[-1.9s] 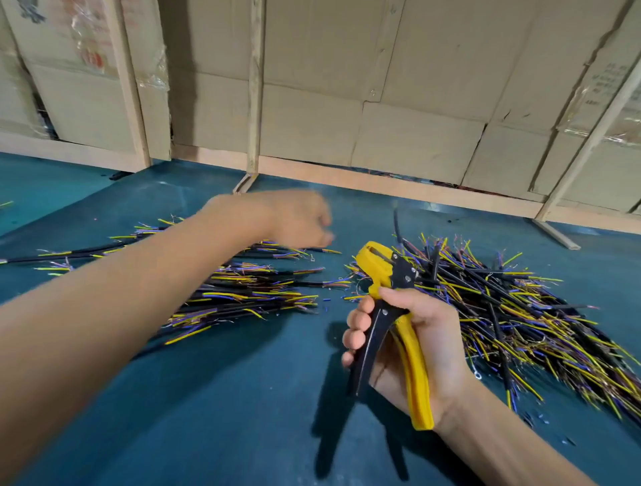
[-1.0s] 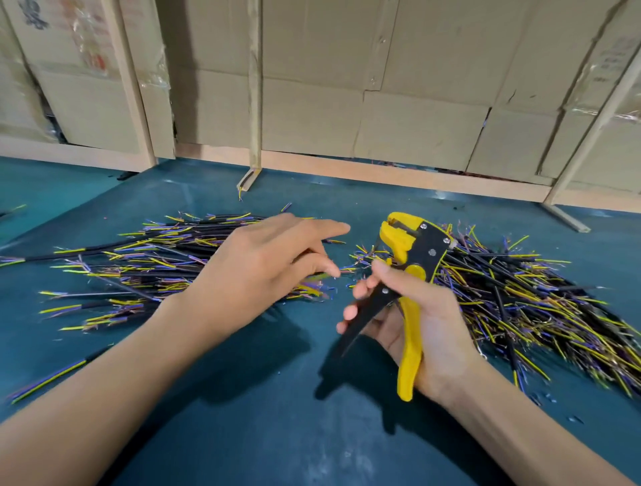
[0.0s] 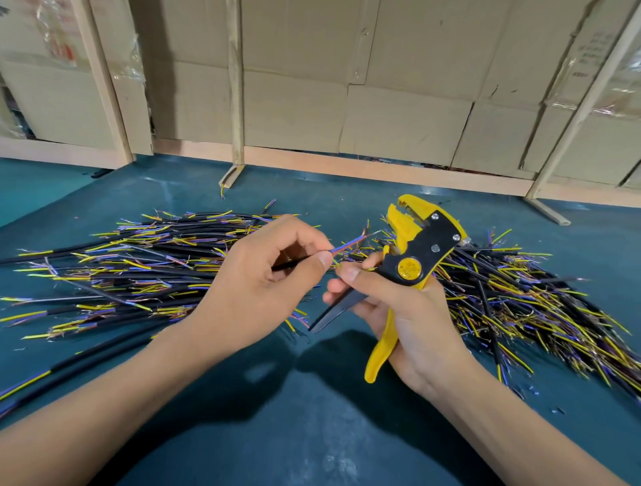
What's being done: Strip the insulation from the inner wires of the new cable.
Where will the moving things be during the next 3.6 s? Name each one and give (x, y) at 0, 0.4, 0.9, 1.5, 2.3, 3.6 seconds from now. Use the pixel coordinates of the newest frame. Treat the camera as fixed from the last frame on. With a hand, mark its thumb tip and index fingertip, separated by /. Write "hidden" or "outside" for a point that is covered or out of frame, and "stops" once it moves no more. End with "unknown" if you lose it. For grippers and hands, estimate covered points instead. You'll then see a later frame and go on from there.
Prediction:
yellow and black wire stripper: (404, 273) (396, 277) (382, 282) (363, 293) (357, 304) (363, 302)
short black three-wire cable: (285, 266) (283, 261) (263, 240) (258, 233) (263, 234) (255, 227)
left hand: (325, 257)/(330, 257) (331, 246)/(330, 253) (300, 224)/(292, 226) (285, 223)/(282, 223) (289, 223)/(286, 224) (277, 208)/(274, 210)
right hand: (342, 275)/(360, 269) (333, 284)/(348, 274) (334, 278)/(335, 297) (322, 296)/(318, 320) (317, 320)/(317, 335) (328, 295)/(318, 324)

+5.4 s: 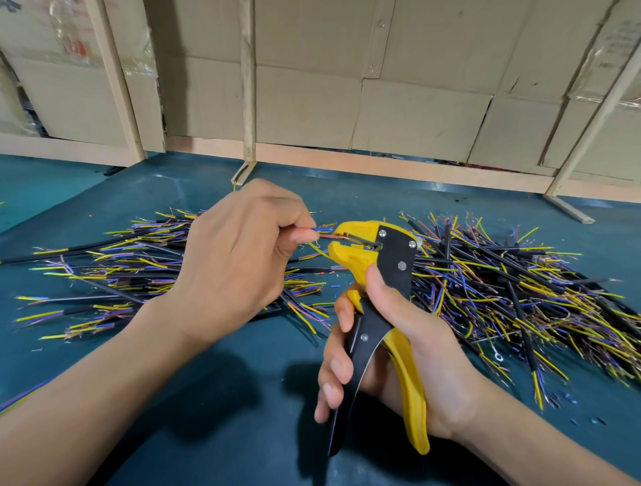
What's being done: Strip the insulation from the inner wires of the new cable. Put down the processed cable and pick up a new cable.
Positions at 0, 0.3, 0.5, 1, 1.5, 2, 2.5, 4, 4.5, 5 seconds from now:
yellow and black wire stripper: hidden (385, 306) (380, 306) (381, 304) (393, 301) (397, 291) (394, 292) (397, 292) (418, 282) (436, 270)
short black three-wire cable: hidden (296, 233) (296, 233) (300, 236) (295, 233) (305, 222) (318, 230) (403, 186) hidden hidden
short black three-wire cable: hidden hidden hidden hidden hidden hidden hidden (274, 282) (278, 292) (305, 239)

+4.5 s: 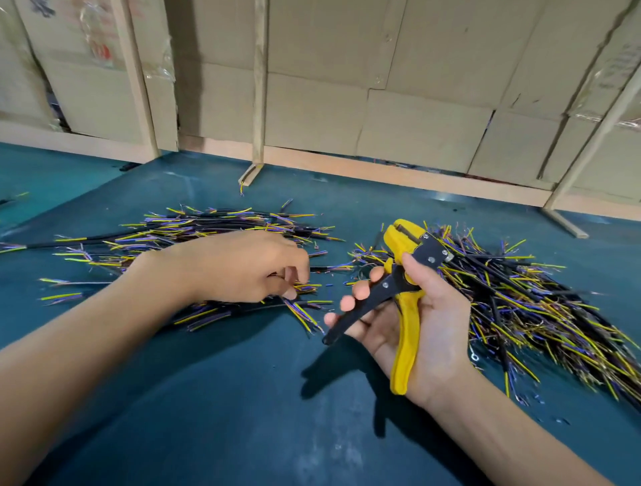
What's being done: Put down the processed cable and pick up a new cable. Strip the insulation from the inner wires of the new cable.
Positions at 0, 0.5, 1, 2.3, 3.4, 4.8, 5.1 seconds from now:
yellow and black wire stripper: (401, 284) (417, 273) (409, 272) (384, 289) (367, 299) (377, 294) (373, 296)
short black three-wire cable: (274, 286) (299, 240) (301, 258) (292, 236) (283, 227) (281, 238) (280, 244)
left hand: (297, 288)/(300, 285) (294, 245)/(315, 229) (323, 262)/(330, 255) (302, 231)/(309, 228) (296, 223)/(302, 217) (304, 236)/(309, 227) (313, 242)/(316, 238)
right hand: (394, 253)/(368, 280) (381, 261)/(375, 270) (352, 284)/(367, 273) (344, 279)/(331, 304) (327, 298)/(319, 324) (343, 293)/(333, 317) (338, 296)/(327, 320)

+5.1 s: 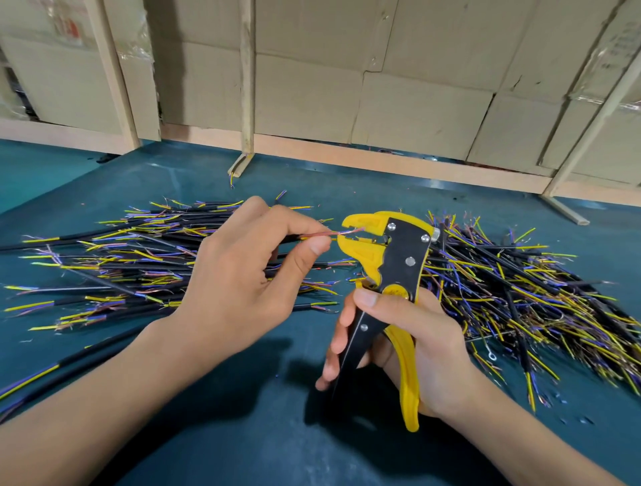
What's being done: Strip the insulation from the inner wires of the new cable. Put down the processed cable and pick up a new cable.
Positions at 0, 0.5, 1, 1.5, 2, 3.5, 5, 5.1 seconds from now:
yellow and black wire stripper: (388, 298) (383, 299) (383, 298) (383, 300) (380, 294) (436, 265) (397, 291) (397, 291)
short black three-wire cable: (282, 241) (278, 245) (277, 239) (279, 241) (269, 209) hidden hidden hidden
short black three-wire cable: hidden hidden hidden hidden hidden (308, 290) (293, 276) (294, 275)
left hand: (316, 238)/(319, 233) (318, 238)/(329, 233) (315, 233)/(320, 232) (313, 234)/(320, 232) (292, 199)/(305, 186) (355, 264)/(354, 270) (329, 226)/(332, 231) (328, 228)/(330, 233)
right hand: (348, 298)/(335, 325) (344, 306)/(339, 337) (345, 307)/(340, 337) (343, 308)/(341, 337) (360, 262)/(340, 302) (372, 271)/(383, 258) (342, 302)/(343, 320) (342, 302)/(343, 320)

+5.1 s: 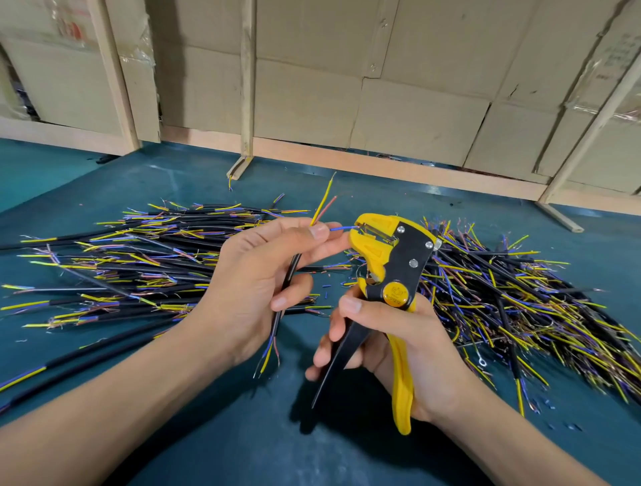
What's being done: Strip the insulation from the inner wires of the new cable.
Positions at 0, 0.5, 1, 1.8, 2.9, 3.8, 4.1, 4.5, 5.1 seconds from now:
yellow and black wire stripper: (389, 297) (375, 303) (374, 306) (403, 284) (382, 304) (395, 288) (383, 299) (380, 302) (377, 306)
short black three-wire cable: (287, 279) (263, 268) (264, 273) (277, 266) (278, 271) (272, 246) (276, 254) (274, 255) (276, 267)
left hand: (322, 234)/(324, 238) (306, 243)/(307, 246) (311, 233)/(317, 241) (317, 230)/(321, 237) (328, 234)/(317, 245) (305, 226)/(309, 228) (320, 234)/(325, 238) (322, 238)/(323, 244) (319, 228)/(322, 236)
right hand: (334, 306)/(335, 324) (322, 321)/(324, 335) (320, 327)/(323, 339) (356, 287)/(353, 295) (334, 322)/(342, 337) (354, 298)/(348, 312) (340, 317)/(337, 328) (337, 320)/(336, 335) (333, 328)/(332, 343)

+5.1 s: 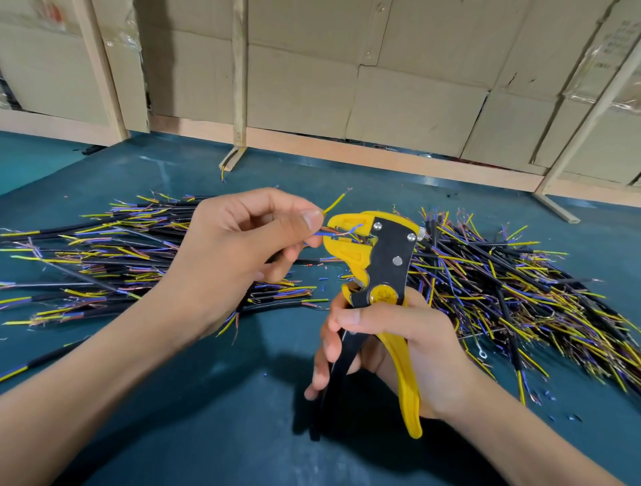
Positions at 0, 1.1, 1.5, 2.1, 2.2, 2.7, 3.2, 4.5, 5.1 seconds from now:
yellow and black wire stripper: (377, 299) (376, 299) (376, 298) (390, 282) (387, 288) (407, 275) (385, 292) stops
short black three-wire cable: (270, 259) (272, 260) (262, 271) (262, 298) (266, 304) (272, 303) (258, 271) (258, 273) (255, 276)
left hand: (315, 217)/(319, 225) (308, 221)/(313, 207) (298, 240)/(302, 206) (315, 284)/(318, 233) (320, 294)/(323, 248) (344, 286)/(338, 289) (313, 227)/(322, 237) (326, 246)/(328, 239) (315, 246)/(311, 255)
right hand: (331, 322)/(330, 338) (333, 323)/(328, 332) (334, 325)/(329, 334) (342, 273)/(327, 291) (332, 285)/(326, 300) (351, 274)/(351, 292) (338, 293)/(330, 315) (339, 309)/(350, 333) (336, 307)/(347, 331)

